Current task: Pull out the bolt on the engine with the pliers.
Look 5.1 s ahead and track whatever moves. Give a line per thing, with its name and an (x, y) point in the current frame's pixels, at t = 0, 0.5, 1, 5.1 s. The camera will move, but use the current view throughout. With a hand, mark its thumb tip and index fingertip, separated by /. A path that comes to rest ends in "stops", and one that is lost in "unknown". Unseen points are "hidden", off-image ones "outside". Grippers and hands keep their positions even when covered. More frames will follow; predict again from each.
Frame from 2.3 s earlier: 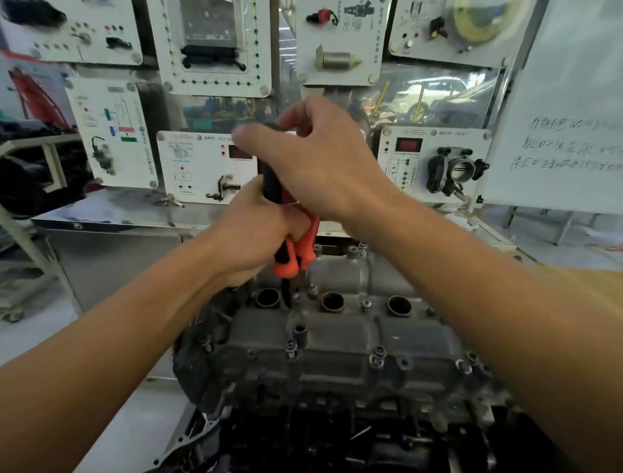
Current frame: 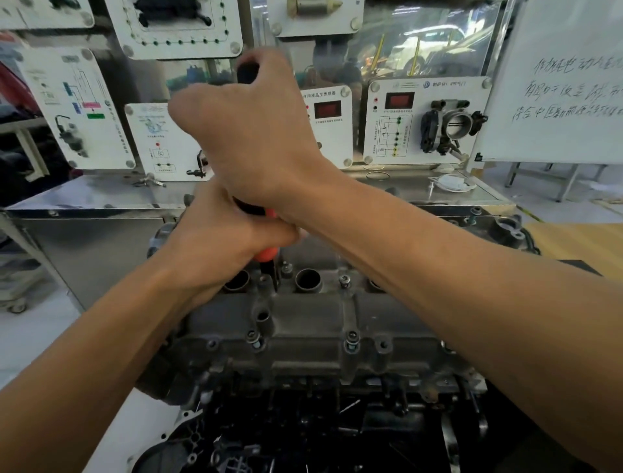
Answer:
red and black pliers: (263, 216) hidden hidden (257, 203)

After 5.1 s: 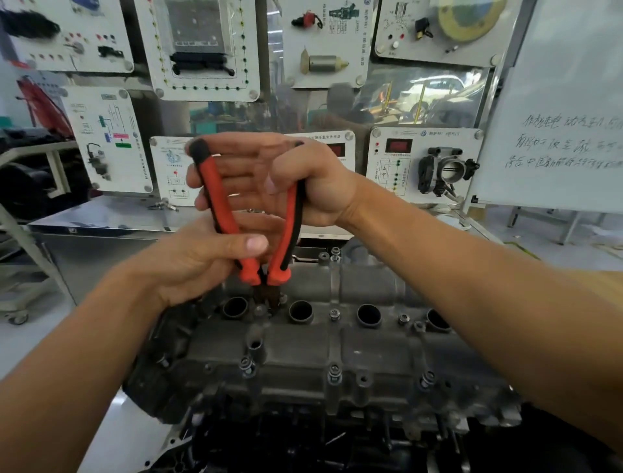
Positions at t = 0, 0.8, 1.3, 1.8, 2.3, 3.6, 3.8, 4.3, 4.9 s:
red and black pliers: (259, 239) (267, 225) (261, 235) (249, 248) (259, 220) (262, 230) (250, 239) (263, 225) (257, 243)
left hand: (277, 243)/(294, 232) (297, 244)/(279, 255) (284, 241)/(269, 220) (292, 265)/(291, 233) (306, 241)/(268, 226) (309, 252)/(280, 228) (288, 269)/(287, 232) (306, 240)/(274, 226) (283, 264)/(302, 236)

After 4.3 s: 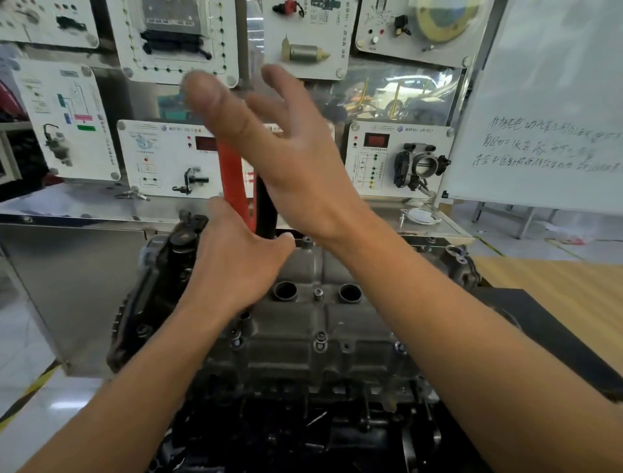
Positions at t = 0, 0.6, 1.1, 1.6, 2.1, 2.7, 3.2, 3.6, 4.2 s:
red and black pliers: (250, 210) (246, 226) (263, 207) (234, 217) (235, 220) (252, 211) (244, 210) (246, 216) (240, 210)
left hand: (293, 226)/(260, 213) (274, 245)/(289, 222) (305, 226)/(280, 220) (267, 225)/(264, 208) (269, 239)/(282, 212) (298, 246)/(260, 195) (301, 245)/(268, 223) (302, 257)/(238, 205) (297, 254)/(267, 236)
right hand: (211, 115)/(260, 76) (210, 143)/(177, 141) (253, 122)/(264, 105) (211, 154)/(196, 123) (233, 88)/(248, 104) (215, 136)/(233, 111) (255, 69)/(247, 112) (211, 158)/(229, 124) (241, 105)/(229, 145)

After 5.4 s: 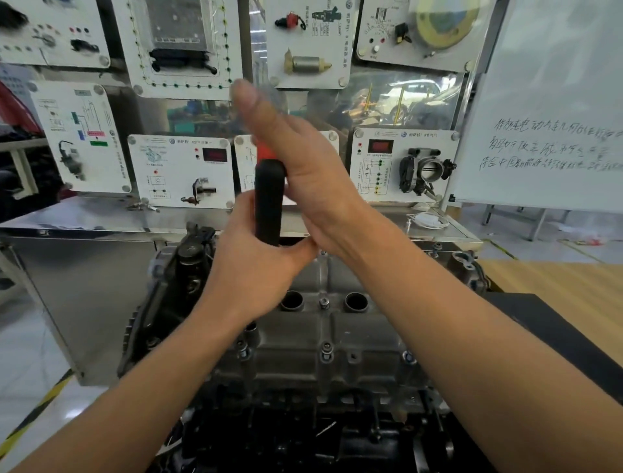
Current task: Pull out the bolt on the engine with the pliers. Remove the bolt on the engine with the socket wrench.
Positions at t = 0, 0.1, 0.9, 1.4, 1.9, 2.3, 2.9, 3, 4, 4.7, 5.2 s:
red and black pliers: (269, 216) (266, 209) (247, 224) (255, 238) (265, 218) (256, 221) (264, 193) (277, 183) outside outside outside
left hand: (327, 236)/(287, 211) (317, 234)/(278, 197) (308, 255)/(268, 240) (285, 250)/(267, 222) (320, 245)/(282, 241) (307, 252)/(256, 215) (292, 240)/(284, 212) (314, 225)/(296, 196) outside outside outside
right hand: (235, 111)/(255, 132) (243, 113)/(261, 126) (213, 134)/(217, 137) (233, 200)/(201, 161) (245, 132)/(231, 128) (223, 158)/(214, 136) (273, 115)/(228, 73) (293, 93)/(255, 49) outside outside outside

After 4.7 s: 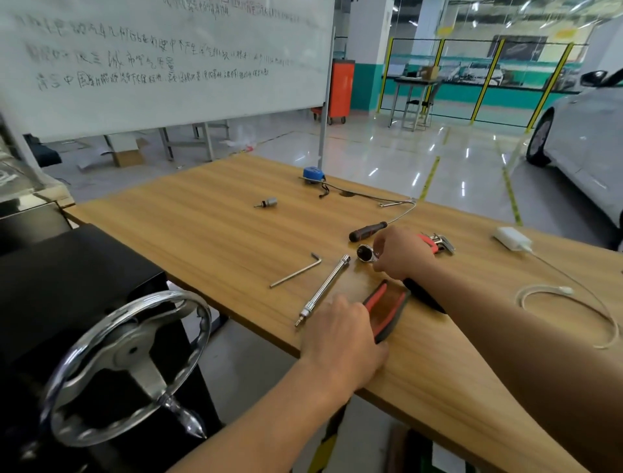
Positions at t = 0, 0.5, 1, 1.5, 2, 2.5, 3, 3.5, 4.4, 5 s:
chrome socket wrench extension bar: (324, 290) (324, 285) outside hidden hidden hidden hidden hidden hidden hidden
left hand: (393, 335)/(359, 312) (314, 292)/(308, 288) outside unknown
right hand: (378, 263)/(374, 253) (335, 219)/(343, 224) unknown

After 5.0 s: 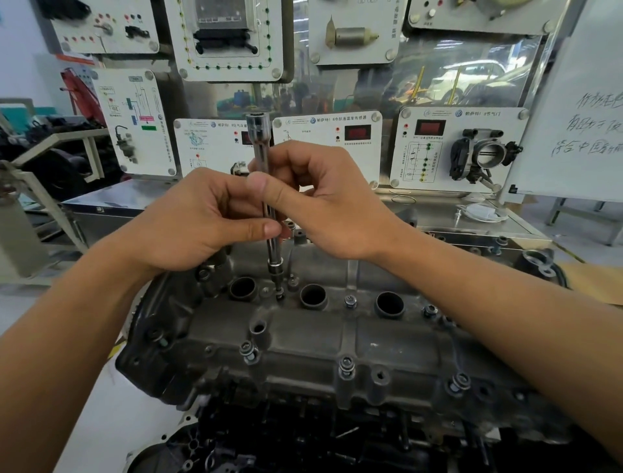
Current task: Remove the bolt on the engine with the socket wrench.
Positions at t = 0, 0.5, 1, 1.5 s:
left hand: (277, 232)/(295, 217) (280, 235)/(299, 219) (297, 227)/(291, 207) (277, 226)/(291, 227)

